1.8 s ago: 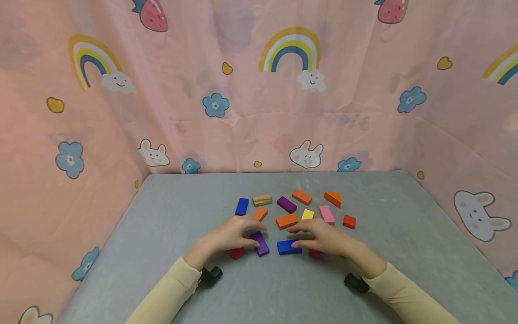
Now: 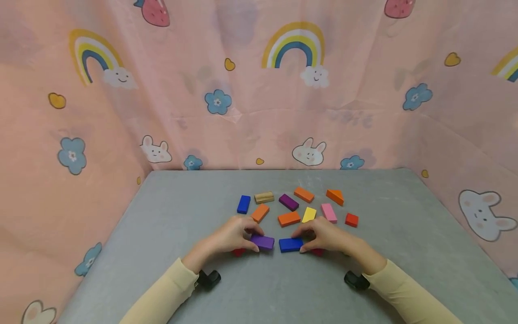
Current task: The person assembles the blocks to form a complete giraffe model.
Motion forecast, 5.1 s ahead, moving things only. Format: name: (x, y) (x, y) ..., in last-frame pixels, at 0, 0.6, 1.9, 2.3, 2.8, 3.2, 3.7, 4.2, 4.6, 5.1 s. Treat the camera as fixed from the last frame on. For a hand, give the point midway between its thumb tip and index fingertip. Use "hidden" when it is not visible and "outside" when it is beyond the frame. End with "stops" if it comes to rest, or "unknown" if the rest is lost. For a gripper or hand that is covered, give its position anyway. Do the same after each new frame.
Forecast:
violet rectangular block: (262, 242) (265, 249) (265, 255) stops
blue rectangular block: (291, 245) (291, 244) (291, 244) (291, 244) (291, 244) (291, 244) (287, 240) (272, 238) (266, 239) (265, 241)
left hand: (269, 243) (271, 250) (272, 256) (269, 243) (267, 261) stops
right hand: (302, 243) (302, 243) (302, 243) (302, 243) (302, 243) (302, 243) (297, 240) (283, 237) (278, 239) (276, 241)

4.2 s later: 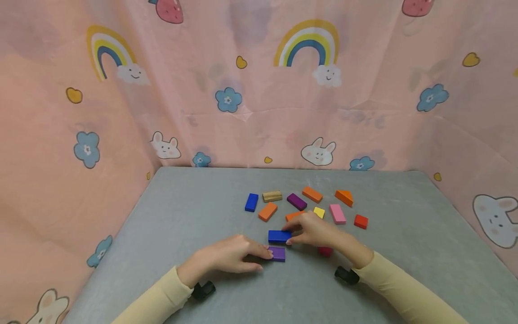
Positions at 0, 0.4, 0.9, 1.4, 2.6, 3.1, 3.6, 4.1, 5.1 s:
right hand: (291, 237) (286, 238) (285, 240) (285, 241) (290, 233) (313, 227) (332, 233) (335, 237) (334, 238)

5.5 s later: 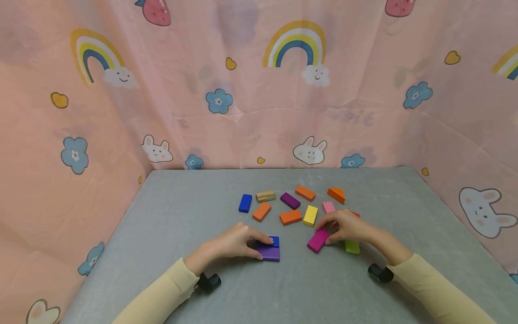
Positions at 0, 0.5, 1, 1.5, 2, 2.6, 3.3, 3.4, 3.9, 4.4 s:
magenta rectangular block: (319, 239) (306, 244) (297, 251) (292, 253) stops
right hand: (327, 235) (317, 243) (310, 251) (305, 254) (304, 254) (304, 255) (304, 224) (304, 219) (303, 213) (302, 215)

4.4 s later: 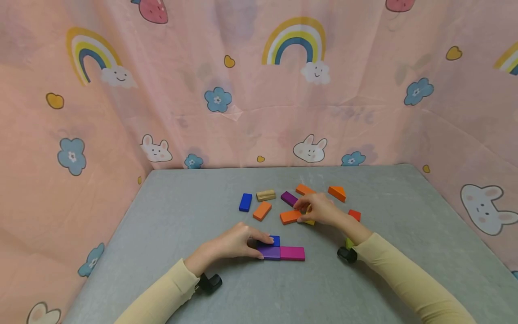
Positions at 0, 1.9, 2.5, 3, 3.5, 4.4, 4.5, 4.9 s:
orange rectangular block: (291, 216) (291, 238) stops
right hand: (302, 214) (303, 238) (303, 239) (303, 240) (303, 241) (303, 240) (305, 236) (327, 213)

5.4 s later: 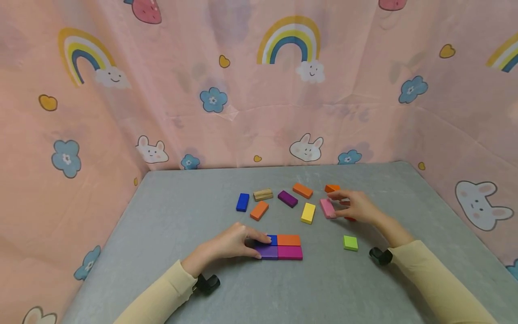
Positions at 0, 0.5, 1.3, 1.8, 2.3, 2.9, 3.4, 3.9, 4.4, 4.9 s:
light pink rectangular block: (327, 208) (328, 208) (326, 208) (320, 216) (310, 237) (301, 261) (300, 267) (300, 271) (301, 273) (303, 274)
right hand: (335, 204) (334, 207) (332, 207) (326, 215) (315, 237) (306, 260) (303, 265) (305, 270) (306, 272) (313, 271)

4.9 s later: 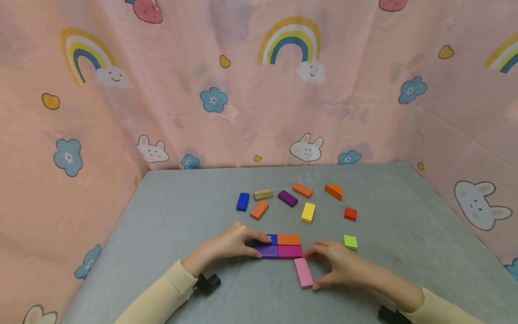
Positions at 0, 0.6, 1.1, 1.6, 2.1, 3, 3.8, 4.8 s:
right hand: (313, 270) (314, 270) (312, 270) (311, 270) (311, 269) (312, 256) (299, 252) (299, 252)

